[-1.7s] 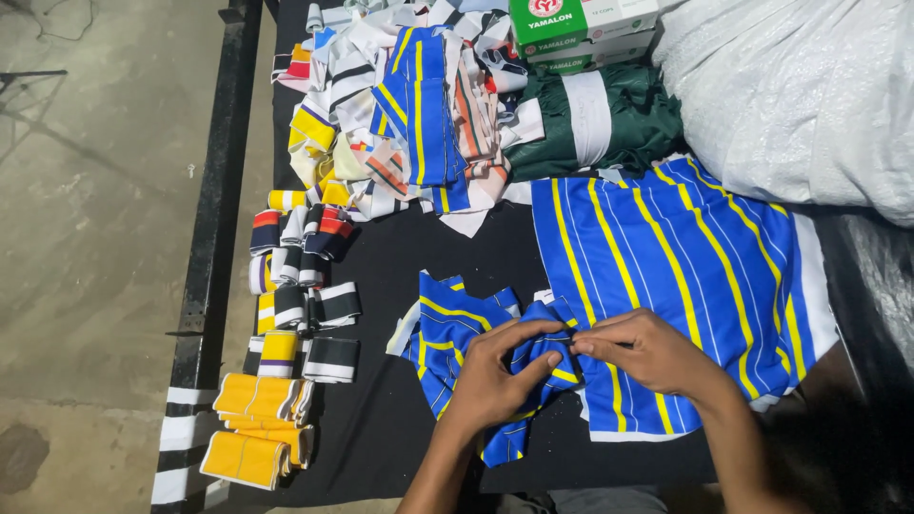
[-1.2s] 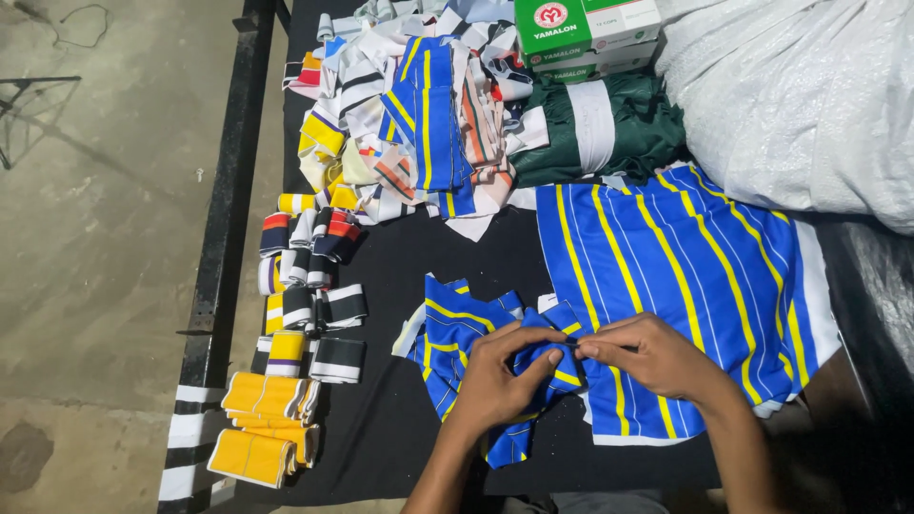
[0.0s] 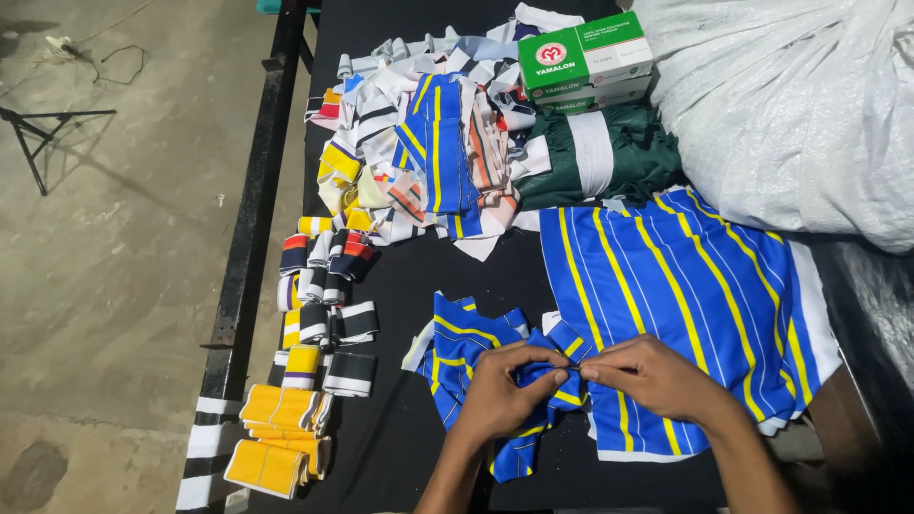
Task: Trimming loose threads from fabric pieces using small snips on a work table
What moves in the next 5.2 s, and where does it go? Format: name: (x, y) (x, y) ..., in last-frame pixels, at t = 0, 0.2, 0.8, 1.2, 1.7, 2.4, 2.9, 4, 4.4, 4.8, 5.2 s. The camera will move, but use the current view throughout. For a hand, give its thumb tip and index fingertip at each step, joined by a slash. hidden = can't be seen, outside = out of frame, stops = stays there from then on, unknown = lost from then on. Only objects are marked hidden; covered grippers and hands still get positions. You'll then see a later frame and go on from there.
right hand: (586, 377)/(572, 377) (586, 375)/(572, 377) (586, 375)/(570, 374) (587, 374)/(570, 372) (589, 376)/(575, 375) (590, 378)/(577, 376) (591, 377)/(577, 377) (582, 376)/(599, 399) (586, 377)/(582, 392) stops

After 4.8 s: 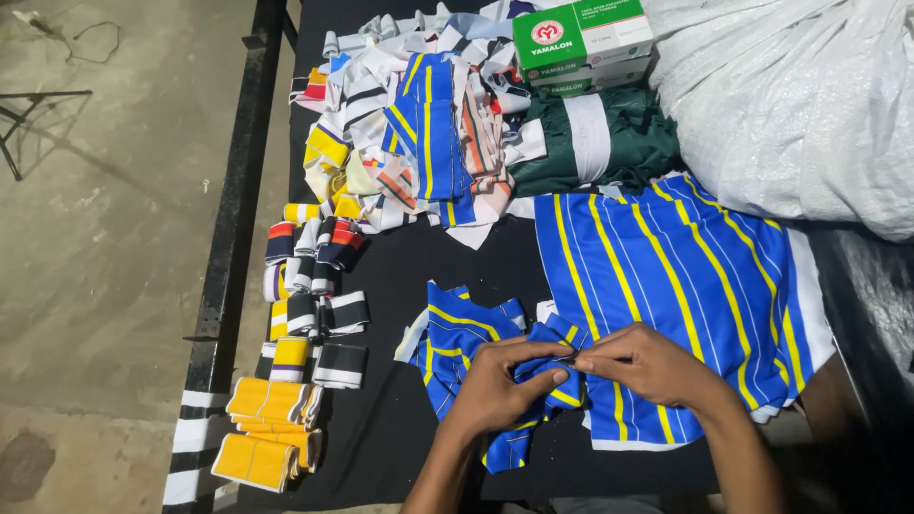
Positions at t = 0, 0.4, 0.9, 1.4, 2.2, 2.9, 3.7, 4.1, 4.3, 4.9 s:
small red-handled thread snips: (584, 357) (583, 358) (584, 359) (586, 360) (583, 360) (581, 360) (583, 362) (604, 351) (601, 330) (634, 336)
left hand: (567, 373)/(571, 351) (569, 376)/(572, 352) (568, 375)/(572, 351) (569, 376)/(574, 350) (569, 379)/(576, 350) (570, 378)/(576, 345) (569, 381)/(575, 345) (561, 373)/(571, 340) (548, 392)/(577, 373) (546, 366)/(527, 362)
right hand: (578, 368)/(579, 388) (575, 369)/(576, 389) (576, 368)/(575, 386) (581, 369)/(573, 383) (578, 372)/(564, 376) (575, 371)/(562, 374) (578, 372)/(563, 373) (598, 360)/(578, 353) (580, 349)/(562, 324) (605, 363)/(612, 357)

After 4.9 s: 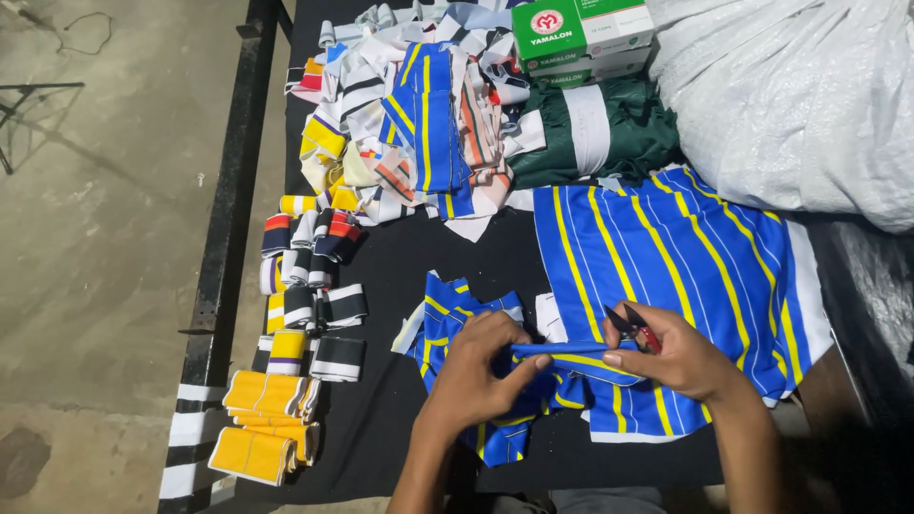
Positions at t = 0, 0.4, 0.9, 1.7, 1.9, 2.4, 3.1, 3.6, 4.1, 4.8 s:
small red-handled thread snips: (633, 328) (622, 320) (621, 317) (621, 317) (621, 316) (594, 343) (589, 345) stops
left hand: (545, 359)/(526, 355) (525, 336)/(526, 316) (539, 349)/(555, 348) (553, 360)/(561, 357) (553, 359)/(564, 354) (552, 350)/(553, 331) (559, 356)/(561, 338) (558, 355)/(560, 338) (563, 359)/(564, 341) (559, 358)/(563, 332)
right hand: (603, 355)/(611, 349) (592, 339)/(586, 327) (592, 335)/(588, 327) (596, 327)/(587, 327) (596, 325)/(587, 326) (582, 357)/(565, 341) (582, 359)/(566, 349) (582, 357)/(565, 347) (582, 359)/(564, 351) (580, 353)/(549, 345)

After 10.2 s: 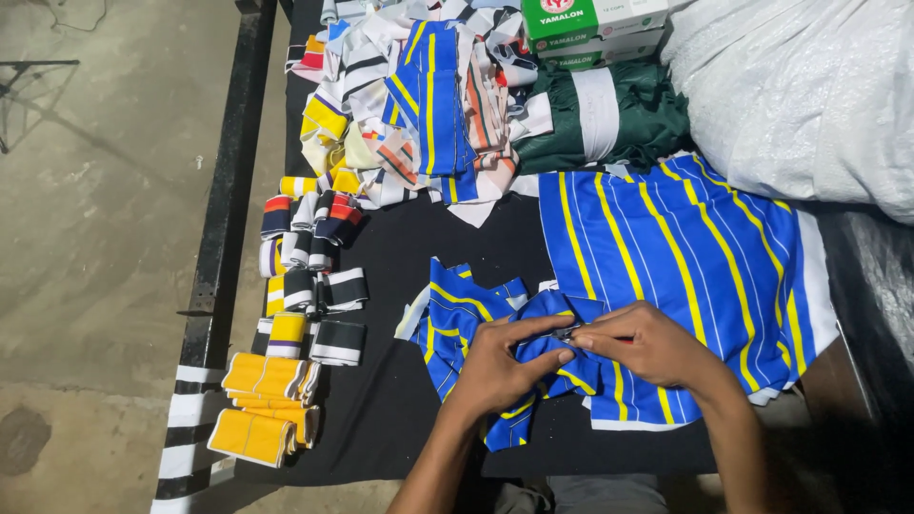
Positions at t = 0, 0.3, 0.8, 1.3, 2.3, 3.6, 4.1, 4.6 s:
small red-handled thread snips: (580, 333) (579, 332) (580, 332) (579, 333) (577, 333) (624, 314) (621, 302) (612, 303)
left hand: (568, 353)/(575, 312) (569, 353)/(572, 311) (569, 353)/(574, 310) (569, 354)/(573, 311) (567, 354)/(573, 309) (546, 348)/(549, 332) (535, 344)/(574, 328) (548, 350)/(575, 354)
right hand: (582, 339)/(556, 330) (581, 334)/(554, 328) (585, 336)/(558, 331) (580, 332)/(553, 330) (583, 334)/(556, 329) (593, 329)/(585, 321) (595, 313)/(586, 304) (585, 312)/(580, 308)

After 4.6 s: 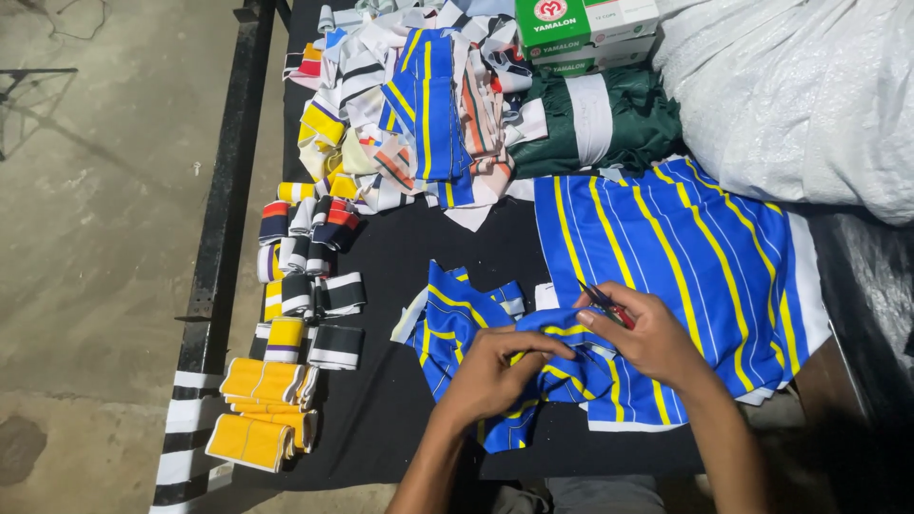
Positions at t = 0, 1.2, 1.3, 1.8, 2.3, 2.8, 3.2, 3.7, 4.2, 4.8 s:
small red-handled thread snips: (607, 306) (598, 336) stops
left hand: (544, 352)/(571, 356) (557, 344)/(562, 318) (558, 344)/(563, 318) (558, 348)/(565, 322) (558, 349)/(566, 321) (560, 350)/(567, 319) stops
right hand: (581, 315)/(576, 311) (590, 341)/(567, 334) (590, 339)/(567, 334) (588, 339)/(562, 334) (586, 339)/(560, 334) (583, 338)/(557, 333) (582, 339)/(554, 334) (580, 338)/(554, 332) (580, 341)/(555, 337) (582, 342)/(557, 340)

